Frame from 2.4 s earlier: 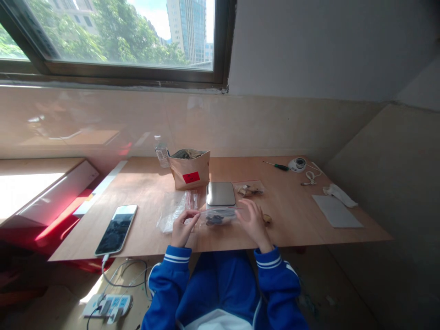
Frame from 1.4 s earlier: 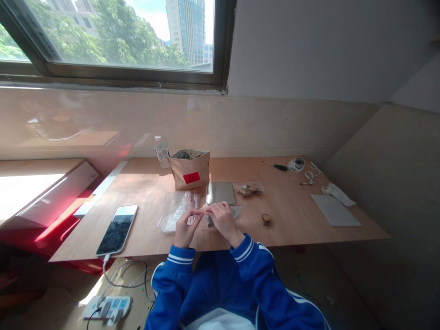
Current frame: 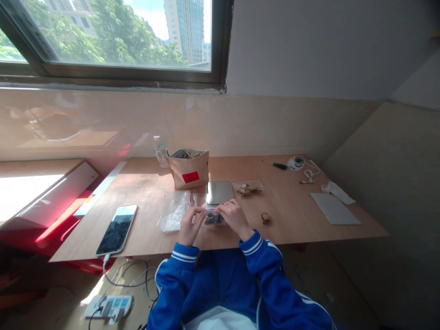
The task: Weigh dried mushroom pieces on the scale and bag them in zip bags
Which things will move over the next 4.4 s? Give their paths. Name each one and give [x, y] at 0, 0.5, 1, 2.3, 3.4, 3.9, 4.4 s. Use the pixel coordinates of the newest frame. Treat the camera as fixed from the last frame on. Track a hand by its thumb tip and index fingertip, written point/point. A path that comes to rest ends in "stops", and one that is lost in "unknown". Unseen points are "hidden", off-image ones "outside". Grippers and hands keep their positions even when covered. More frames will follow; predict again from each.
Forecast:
clear zip bag filled with dark mushroom pieces: [216, 216] [217, 217] [217, 216] [251, 194] stops
brown paper pouch with red label: [189, 170] [189, 170] [189, 170] [189, 170] [190, 169] [195, 183] [196, 187]
curled brown dried mushroom piece: [265, 217] [265, 217] [265, 217] [265, 217] [253, 209] [239, 199] [223, 189]
left hand: [205, 213]/[206, 213] [203, 213]/[205, 214] [199, 212]/[201, 214] [204, 214]/[206, 211] [175, 152]/[170, 149] [183, 182]/[184, 181] [188, 195]/[189, 191]
right hand: [216, 209]/[216, 214] [221, 209]/[219, 214] [226, 207]/[225, 211] [266, 180]/[266, 183] [250, 209]/[247, 204] [214, 191]/[208, 188] [193, 191]/[188, 193]

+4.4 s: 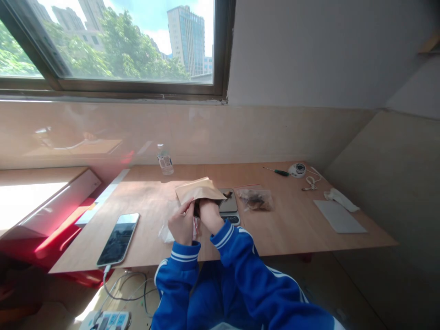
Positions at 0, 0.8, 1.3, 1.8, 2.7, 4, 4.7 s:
brown paper pouch with red label: [199, 194] [198, 195] [197, 195] [196, 197] [197, 198] [197, 195] [189, 190]
small dried mushroom piece: hidden [227, 196] [222, 204] [222, 204] [222, 204] [222, 204] hidden
left hand: [192, 202]/[192, 198] [185, 197]/[185, 194] [184, 200]/[185, 196] [182, 205]/[182, 201] [182, 202]/[182, 198] [186, 206]/[186, 202] [173, 187]/[174, 184]
right hand: [197, 199]/[191, 200] [234, 201]/[237, 199] [204, 217]/[195, 215] [189, 202]/[186, 199] [234, 204]/[234, 196] [194, 211]/[193, 208] [222, 195]/[223, 192]

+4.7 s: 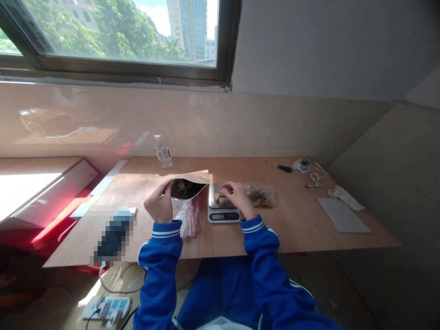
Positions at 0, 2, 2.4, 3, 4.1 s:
brown paper pouch with red label: [188, 185] [193, 191] stops
left hand: [171, 182]/[171, 180] [182, 202]/[180, 198] [180, 202]/[179, 198] [184, 203]/[183, 199] [181, 200]/[180, 196]
right hand: [222, 191]/[223, 187] [191, 200]/[184, 193] [196, 208]/[190, 204] unknown

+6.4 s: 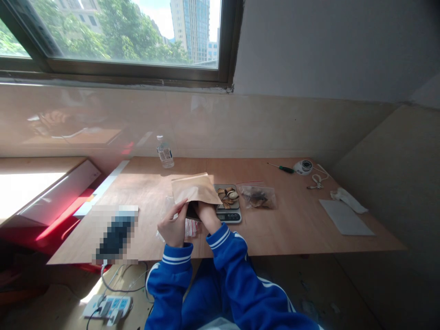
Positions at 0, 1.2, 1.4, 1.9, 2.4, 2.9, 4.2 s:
brown paper pouch with red label: [195, 192] [190, 170] stops
handful of dried mushroom pieces: hidden [235, 204] [242, 204] [245, 202] [229, 205] [229, 200] [226, 201]
left hand: [186, 203]/[184, 200] [180, 165]/[173, 156] [202, 192]/[202, 185] [227, 212]/[232, 206] [205, 209]/[209, 204] [203, 215]/[207, 214] [193, 223]/[189, 215]
right hand: [187, 195]/[183, 189] [239, 198]/[233, 196] [250, 196]/[240, 195] [252, 199]/[247, 193] [226, 207]/[230, 201] [228, 210]/[225, 204] [264, 220]/[267, 216]

